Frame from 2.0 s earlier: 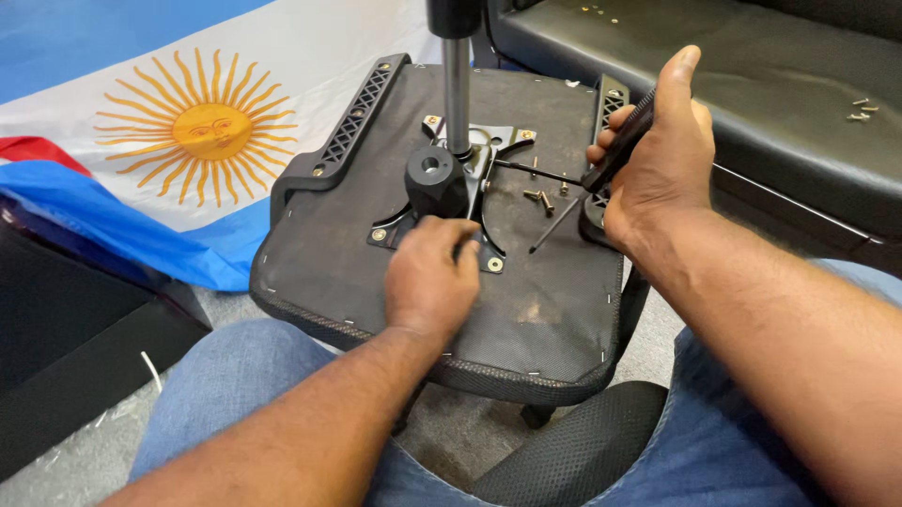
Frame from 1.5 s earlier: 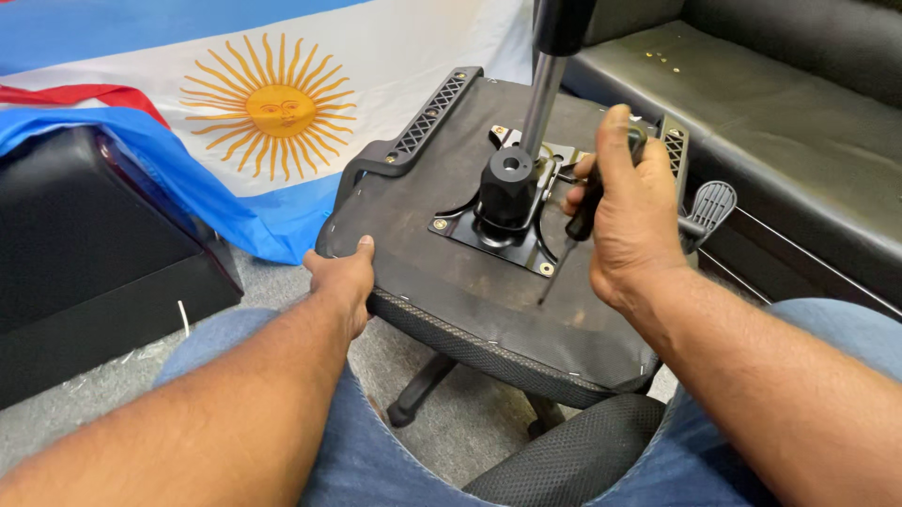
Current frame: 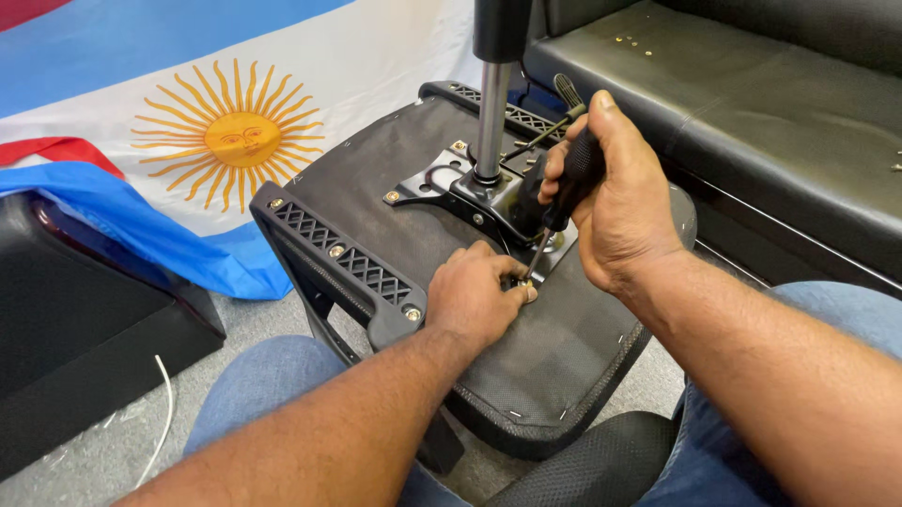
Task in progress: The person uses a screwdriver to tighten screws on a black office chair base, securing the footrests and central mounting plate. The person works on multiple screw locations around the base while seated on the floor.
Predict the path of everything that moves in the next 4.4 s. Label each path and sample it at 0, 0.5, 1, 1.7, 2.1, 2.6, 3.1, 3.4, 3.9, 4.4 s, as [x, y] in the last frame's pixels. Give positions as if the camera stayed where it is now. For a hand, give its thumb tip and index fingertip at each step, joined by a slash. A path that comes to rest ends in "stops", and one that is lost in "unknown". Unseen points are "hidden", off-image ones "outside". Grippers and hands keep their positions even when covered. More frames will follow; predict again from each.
black-handled screwdriver: [571, 190] [563, 183] [555, 182] [554, 177] [548, 175] [553, 174] [552, 181] [538, 191] [553, 186] [546, 195]
right hand: [609, 98]/[576, 130] [619, 89]/[561, 114] [561, 86]/[551, 135] [598, 66]/[558, 122] [581, 76]/[544, 108] [583, 71]/[559, 97] [577, 81]/[555, 108] [564, 107]/[527, 128] [615, 89]/[555, 117] [553, 111]/[540, 130]

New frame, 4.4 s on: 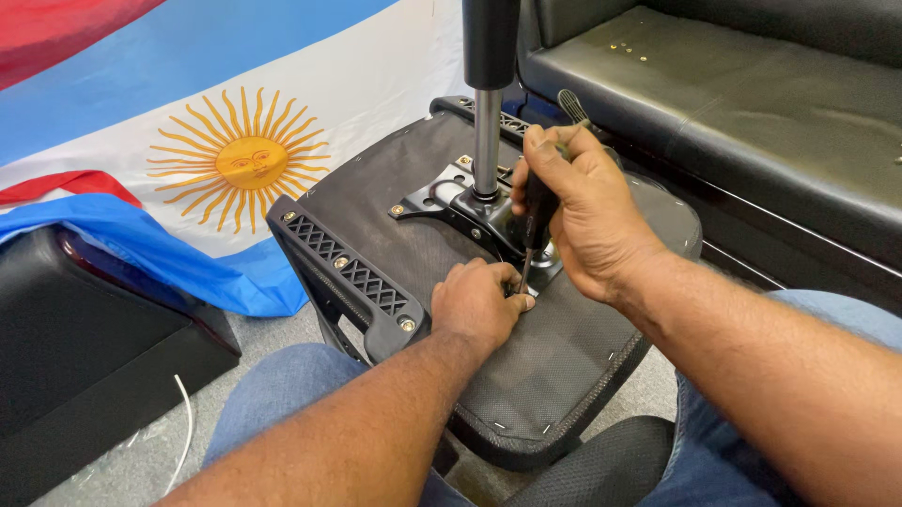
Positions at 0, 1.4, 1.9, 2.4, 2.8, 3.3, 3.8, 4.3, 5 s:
black-handled screwdriver: [538, 207] [532, 201] [549, 195] [551, 195] [531, 192] [542, 191] [535, 191] [525, 189] [522, 199]
right hand: [540, 127]/[529, 144] [566, 109]/[522, 127] [598, 102]/[554, 114] [590, 96]/[557, 123] [555, 121]/[527, 125] [577, 103]/[537, 118] [544, 113]/[531, 111] [542, 129]/[517, 117] [509, 145]/[512, 124]

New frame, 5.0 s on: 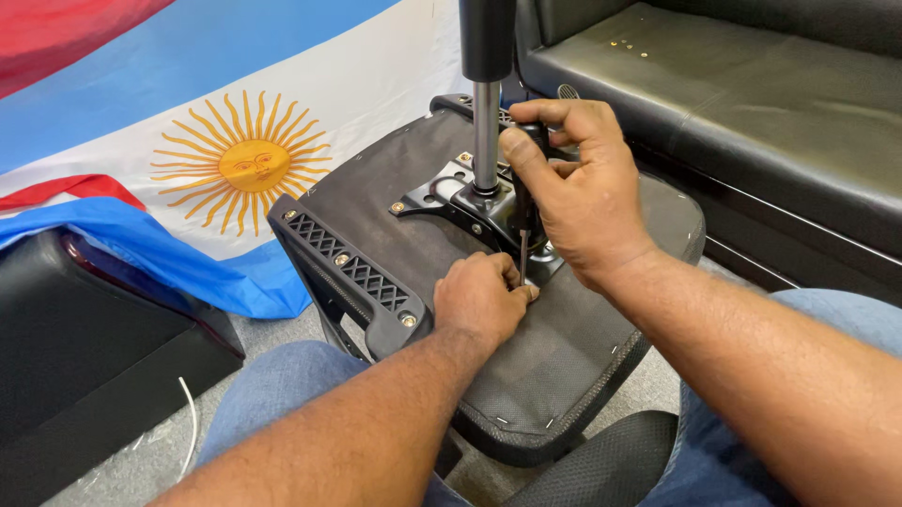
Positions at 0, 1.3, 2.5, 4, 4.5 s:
black-handled screwdriver: [526, 197] [542, 183] stops
left hand: [536, 294]/[512, 291] [540, 296]/[526, 287] [540, 299]/[521, 288] [540, 287]/[519, 279] [546, 286]/[528, 277]
right hand: [513, 143]/[516, 121] [557, 115]/[539, 104] [531, 135]/[545, 117] [518, 151]/[531, 107] [523, 143]/[536, 112]

